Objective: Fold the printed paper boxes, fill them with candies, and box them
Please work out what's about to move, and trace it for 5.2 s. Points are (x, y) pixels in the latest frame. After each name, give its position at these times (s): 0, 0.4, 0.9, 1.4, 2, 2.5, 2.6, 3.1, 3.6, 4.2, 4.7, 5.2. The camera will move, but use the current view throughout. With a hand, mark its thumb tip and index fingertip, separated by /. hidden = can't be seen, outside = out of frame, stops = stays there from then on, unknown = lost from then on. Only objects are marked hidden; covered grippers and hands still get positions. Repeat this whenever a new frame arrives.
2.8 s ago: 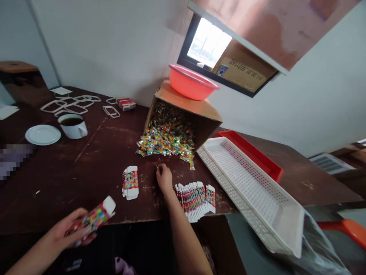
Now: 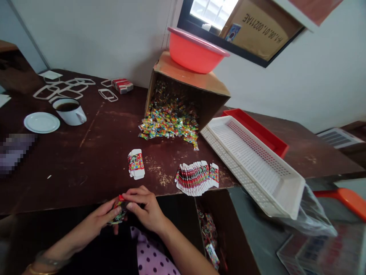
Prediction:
colorful printed paper box: (136, 163) (136, 163) (135, 164) (139, 160) (116, 188) (120, 190) (124, 180) (110, 193) (111, 213) (121, 209) (123, 229) (124, 237)
left hand: (123, 206)/(130, 197) (121, 194)/(129, 188) (117, 194)/(123, 192) (120, 195)/(127, 194) (118, 190)/(122, 178) (117, 185)/(124, 181) (115, 178)/(121, 177) (122, 191)/(125, 191) (130, 210)/(123, 218) (124, 199)/(120, 194) (127, 226)/(125, 218) (122, 221)/(126, 216)
right hand: (125, 204)/(120, 195) (195, 205)/(190, 203) (142, 160)/(143, 156) (137, 168)/(143, 160) (113, 206)/(118, 180) (127, 196)/(128, 179) (139, 181)/(140, 167) (115, 203)/(114, 182) (118, 210)/(119, 205) (127, 203)/(130, 189) (137, 209)/(133, 216) (133, 220)/(129, 219)

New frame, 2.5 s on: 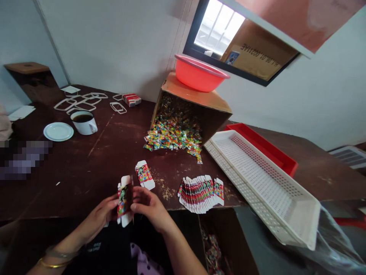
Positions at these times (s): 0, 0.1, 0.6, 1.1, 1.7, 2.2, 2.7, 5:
colorful printed paper box: (124, 201) (128, 191) (114, 204) (115, 226) (124, 221) (125, 244) (125, 254) (125, 211)
left hand: (122, 196)/(128, 192) (120, 188)/(125, 187) (127, 202)/(129, 202) (133, 223)/(125, 232) (128, 212)/(124, 205) (129, 241)/(127, 233) (124, 235)/(128, 230) (129, 213)/(131, 207)
right hand: (132, 208)/(133, 190) (144, 193)/(145, 179) (119, 215)/(120, 193) (121, 223)/(123, 217) (131, 216)/(134, 201) (139, 223)/(135, 231) (136, 235)/(131, 234) (175, 151)/(177, 149)

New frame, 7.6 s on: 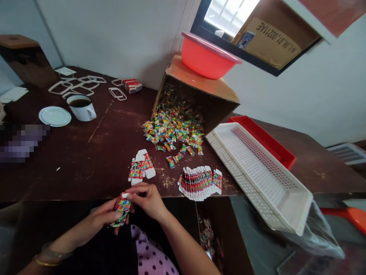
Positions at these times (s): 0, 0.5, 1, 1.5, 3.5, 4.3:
colorful printed paper box: (137, 170) (137, 170) (137, 170) (124, 192) (108, 239) (102, 222)
wrapped candy: (170, 162) (170, 162) (170, 162) (170, 162) (170, 162) (158, 171)
left hand: (122, 206)/(132, 201) (124, 203)/(132, 196) (125, 187)/(129, 185) (121, 188)/(131, 190) (106, 232)/(116, 205) (99, 225)/(99, 220)
right hand: (125, 197)/(124, 193) (124, 206)/(120, 196) (163, 201)/(160, 190) (129, 213)/(124, 207) (107, 241)/(102, 229) (152, 186)/(154, 172)

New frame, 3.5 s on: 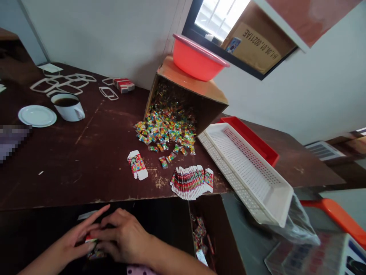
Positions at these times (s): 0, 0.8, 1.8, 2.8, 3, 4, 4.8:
colorful printed paper box: (95, 246) (88, 229) (114, 211) (111, 211) (110, 219) hidden hidden
colorful printed paper box: (137, 164) (137, 164) (137, 164) (137, 164) (137, 164) (134, 163) (107, 212)
wrapped candy: (164, 162) (149, 172) hidden hidden hidden hidden hidden
left hand: (93, 238)/(105, 210) (85, 232)/(85, 226) (121, 218)/(119, 197) (113, 210)/(121, 203) (116, 211)/(127, 204) (114, 194)/(121, 195) (119, 207)/(118, 209)
right hand: (94, 248)/(89, 236) (143, 187)/(145, 173) (125, 201)/(120, 200) (117, 199)/(113, 197) (121, 211)/(113, 202) (132, 176)/(135, 158) (111, 209)/(113, 198)

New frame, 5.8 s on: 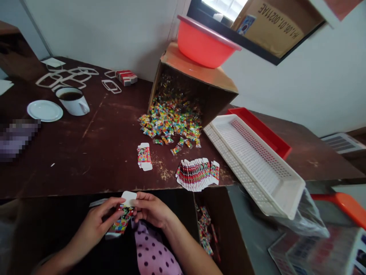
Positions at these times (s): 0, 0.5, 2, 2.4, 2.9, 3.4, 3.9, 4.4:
colorful printed paper box: (121, 218) (117, 222) (134, 191) (129, 200) (129, 201) (119, 202) (125, 201) (120, 203)
wrapped candy: (176, 150) (176, 150) (146, 175) hidden hidden hidden hidden hidden
left hand: (123, 210)/(126, 203) (116, 205)/(125, 196) (131, 200)/(135, 186) (130, 210)/(133, 186) (131, 197)/(135, 192) (119, 196)/(127, 192) (124, 190)/(132, 191) (121, 191)/(130, 192)
right hand: (136, 202)/(133, 200) (120, 208)/(113, 212) (145, 178)/(146, 173) (136, 189)/(133, 182) (131, 197)/(132, 194) (124, 195)/(121, 190) (134, 185)/(128, 187) (129, 191)/(124, 191)

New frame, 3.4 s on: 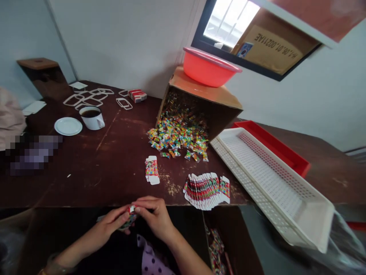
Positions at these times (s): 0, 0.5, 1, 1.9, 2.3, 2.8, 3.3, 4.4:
colorful printed paper box: (152, 170) (152, 170) (152, 170) (152, 170) (152, 170) (152, 170) (149, 165) (139, 210)
left hand: (129, 211)/(135, 207) (134, 205)/(141, 206) (130, 205)/(138, 207) (138, 201)/(144, 204) (143, 206)/(150, 207) (141, 209)/(146, 209) (135, 204)/(140, 204) (141, 206)/(142, 207)
right hand: (134, 210)/(131, 205) (144, 200)/(138, 201) (138, 206)/(133, 206) (141, 213)/(138, 200) (178, 229)/(177, 219) (216, 228)/(212, 233) (153, 175)/(157, 165) (143, 210)/(148, 195)

